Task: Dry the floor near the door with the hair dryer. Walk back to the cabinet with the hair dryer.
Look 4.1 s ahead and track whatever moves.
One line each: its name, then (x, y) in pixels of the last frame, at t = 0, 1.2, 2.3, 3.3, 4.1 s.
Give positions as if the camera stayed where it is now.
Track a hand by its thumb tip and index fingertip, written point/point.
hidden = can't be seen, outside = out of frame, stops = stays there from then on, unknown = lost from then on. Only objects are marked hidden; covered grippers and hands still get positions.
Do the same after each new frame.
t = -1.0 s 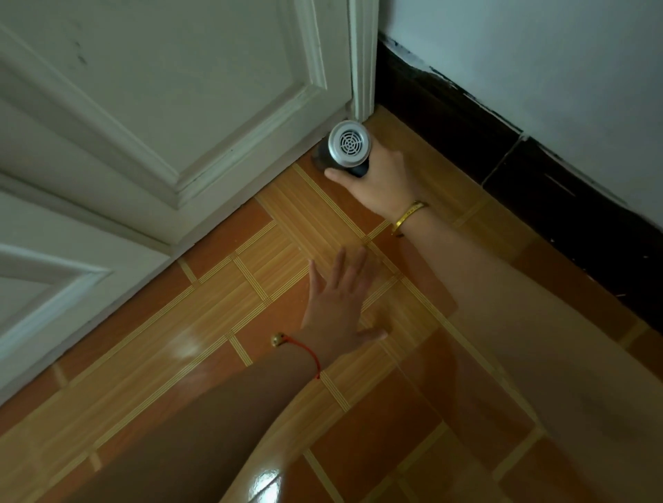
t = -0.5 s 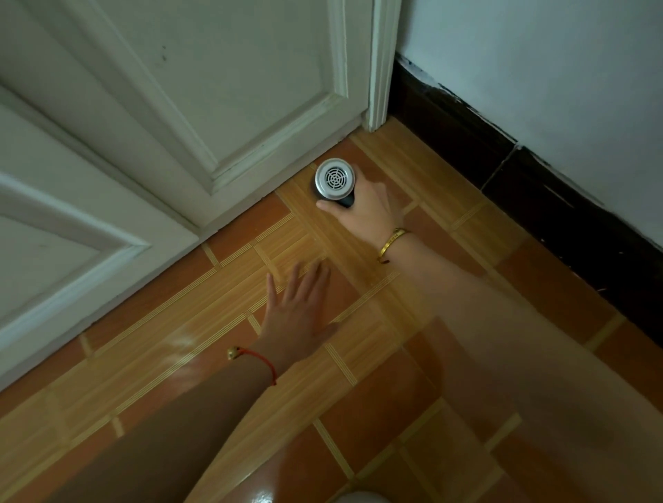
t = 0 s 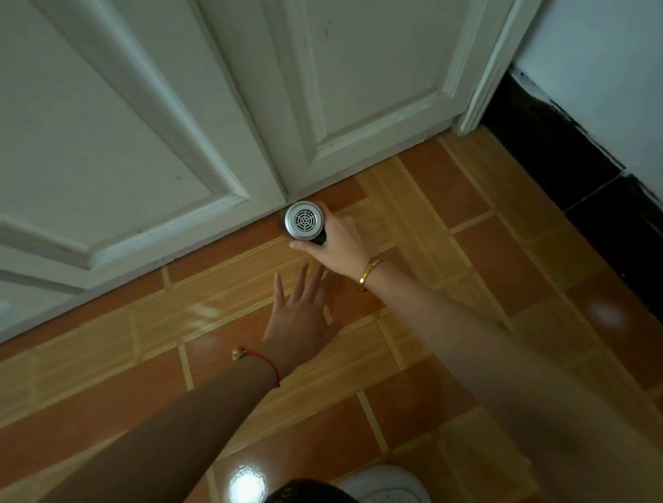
black handheld hair dryer: (304, 223) (262, 237) (511, 257) (553, 298) (579, 297)
left hand: (346, 318)/(333, 266) (271, 335)/(251, 290) (451, 245)/(449, 251) (500, 268)/(492, 272) (511, 263)/(503, 261)
right hand: (288, 242)/(305, 210) (248, 257)/(263, 219) (514, 247)/(492, 278) (568, 295)/(520, 314) (595, 291)/(546, 316)

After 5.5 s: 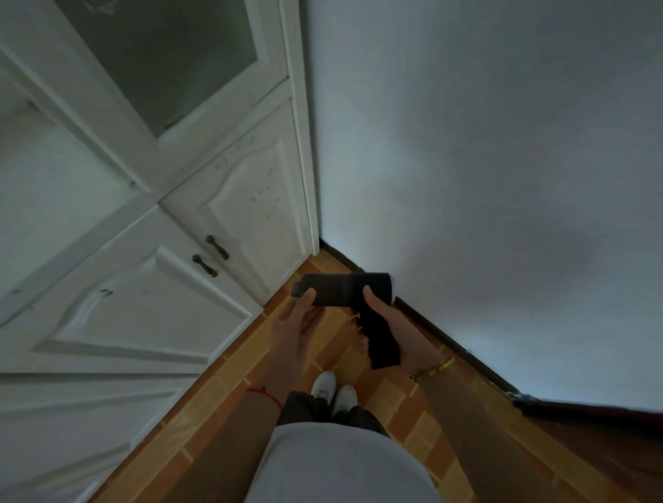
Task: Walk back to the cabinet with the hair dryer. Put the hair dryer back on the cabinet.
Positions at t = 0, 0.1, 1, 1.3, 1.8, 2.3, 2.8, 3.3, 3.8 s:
black handheld hair dryer: (357, 296) (345, 294) outside outside outside outside outside outside outside
left hand: (316, 295)/(317, 291) (301, 296)/(302, 292) outside outside outside outside outside outside outside
right hand: (357, 292)/(350, 318) (344, 291)/(337, 319) outside outside outside outside outside outside outside

